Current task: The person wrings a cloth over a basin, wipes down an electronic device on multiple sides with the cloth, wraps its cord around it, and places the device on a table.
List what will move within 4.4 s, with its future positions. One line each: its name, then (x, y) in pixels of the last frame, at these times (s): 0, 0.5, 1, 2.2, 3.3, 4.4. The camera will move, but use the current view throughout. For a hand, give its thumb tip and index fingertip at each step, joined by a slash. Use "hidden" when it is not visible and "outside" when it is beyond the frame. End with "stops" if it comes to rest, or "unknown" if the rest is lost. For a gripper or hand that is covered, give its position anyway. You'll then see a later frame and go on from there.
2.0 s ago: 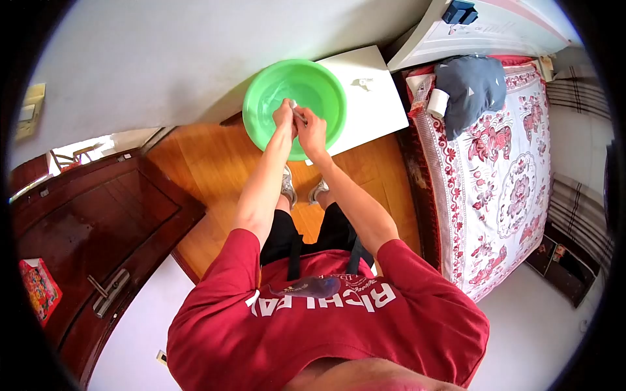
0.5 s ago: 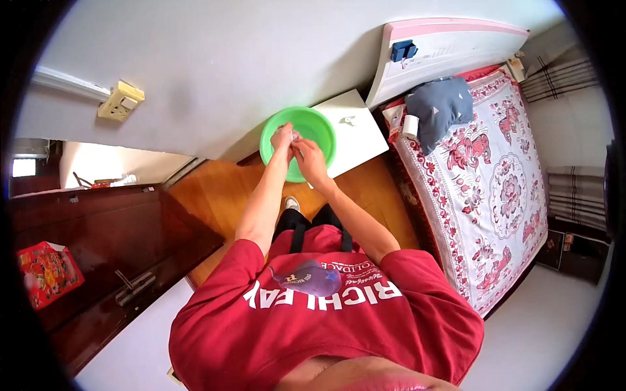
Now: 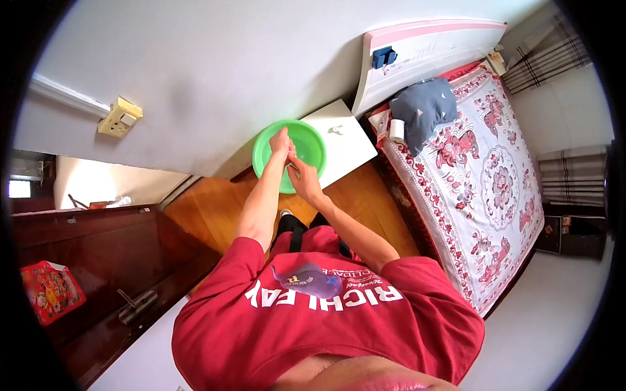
white cloth: (291, 152) (295, 145) (282, 146) (268, 250) (277, 337) outside
left hand: (284, 125)/(285, 139) (283, 130)/(288, 135) (278, 131)/(280, 138) (251, 246)/(255, 245) (265, 340)/(269, 336) outside
right hand: (290, 168)/(290, 156) (290, 153)/(294, 156) (282, 155)/(283, 155) unknown

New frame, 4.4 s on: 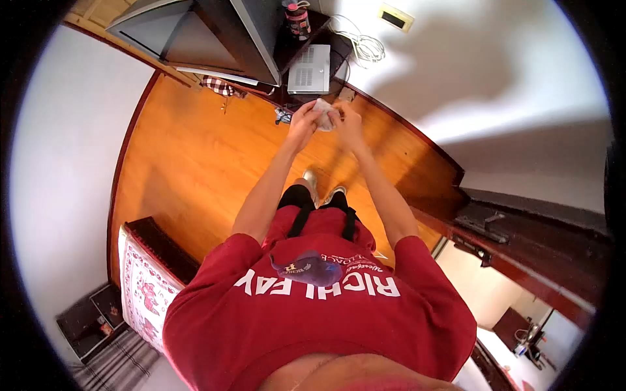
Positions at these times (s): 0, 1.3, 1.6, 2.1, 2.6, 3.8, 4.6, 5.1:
white cloth: (324, 115) (317, 65) (313, 70) (315, 69) (314, 68) (314, 72) (333, 79) (306, 71)
left hand: (316, 106)/(320, 103) (302, 62)/(299, 66) (298, 63)/(294, 64) (300, 57)/(310, 68) (298, 58)/(310, 61) (294, 76)/(291, 88) (328, 77)/(327, 84) (315, 93)/(310, 97)
right hand: (329, 114)/(333, 110) (324, 62)/(319, 56) (325, 61)/(324, 57) (308, 50)/(310, 49) (332, 73)/(325, 73) (327, 61)/(325, 59) (328, 74)/(330, 68) (322, 88)/(317, 82)

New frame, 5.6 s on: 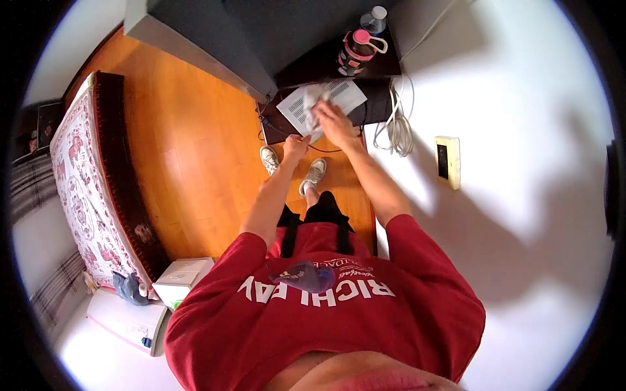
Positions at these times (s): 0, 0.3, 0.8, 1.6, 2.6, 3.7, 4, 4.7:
white cloth: (315, 103) (326, 102) (352, 96) (286, 110) (343, 113) (343, 121) (294, 110) (298, 110)
silver set-top box: (322, 104) (321, 104) (314, 110) (320, 107) (316, 119) (315, 118) (315, 111) (318, 113)
left hand: (310, 136)/(303, 140) (310, 135)/(308, 141) (299, 143)/(300, 149) (291, 141)/(291, 150) (286, 135)/(287, 145) stops
right hand: (322, 124)/(315, 111) (321, 119)/(316, 107) (347, 110)/(348, 99) (294, 125)/(279, 114) (339, 129)/(333, 117) (340, 143)/(332, 130) (294, 135)/(282, 125) (295, 135)/(284, 123)

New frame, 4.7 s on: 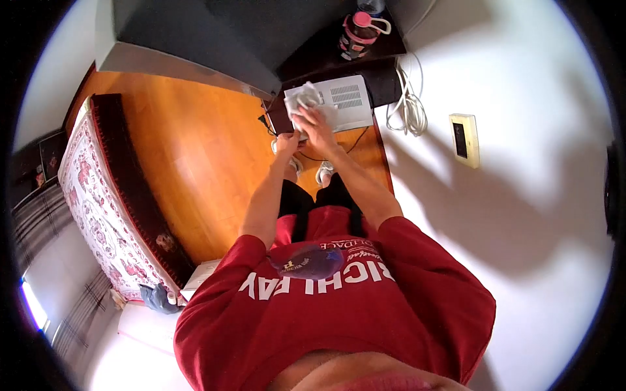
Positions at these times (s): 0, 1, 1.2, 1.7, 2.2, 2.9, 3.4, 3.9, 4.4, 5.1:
white cloth: (306, 101) (361, 111) (334, 114) (363, 113) (354, 104) (353, 90) (354, 85) (333, 102) (310, 111) (295, 92)
right hand: (307, 126)/(295, 116) (355, 134)/(351, 119) (332, 139)/(325, 126) (364, 135)/(356, 122) (348, 126)/(340, 115) (343, 104)/(346, 84) (345, 95)/(349, 83) (329, 119)/(327, 103) (304, 135)/(296, 121) (294, 112)/(282, 100)

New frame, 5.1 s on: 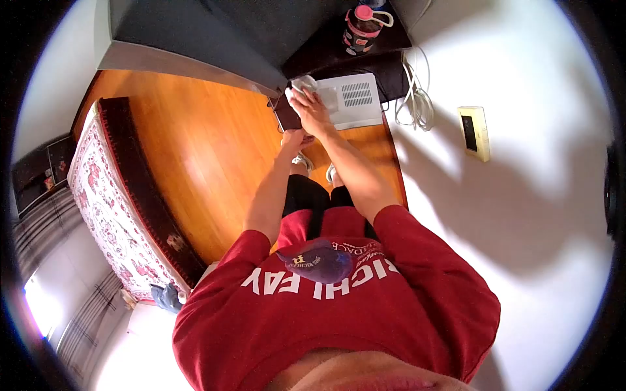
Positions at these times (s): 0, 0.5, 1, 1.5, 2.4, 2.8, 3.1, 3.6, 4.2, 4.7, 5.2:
white cloth: (302, 89) (338, 98) (320, 91) (310, 93) (356, 105) (332, 116) (375, 115) (335, 116) (326, 107) (318, 94) (318, 92)
right hand: (302, 110)/(290, 97) (341, 122)/(332, 105) (327, 113)/(316, 99) (307, 117)/(299, 101) (354, 128)/(348, 116) (335, 139)/(328, 127) (370, 132)/(366, 119) (335, 140)/(328, 129) (328, 132)/(318, 118) (316, 115)/(307, 101) (320, 109)/(309, 96)

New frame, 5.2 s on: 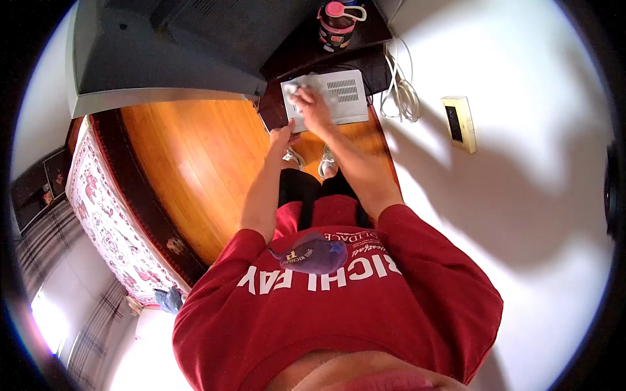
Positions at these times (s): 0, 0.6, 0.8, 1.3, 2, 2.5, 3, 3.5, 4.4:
white cloth: (302, 91) (320, 95) (309, 105) (307, 110) (308, 107) (334, 92) (334, 87) (328, 80) (334, 95)
right hand: (305, 107)/(293, 95) (319, 117)/(312, 107) (317, 131)/(304, 121) (314, 135)/(301, 127) (313, 132)/(303, 124) (330, 110)/(327, 97) (330, 103)/(331, 86) (320, 103)/(315, 86) (327, 123)/(316, 110)

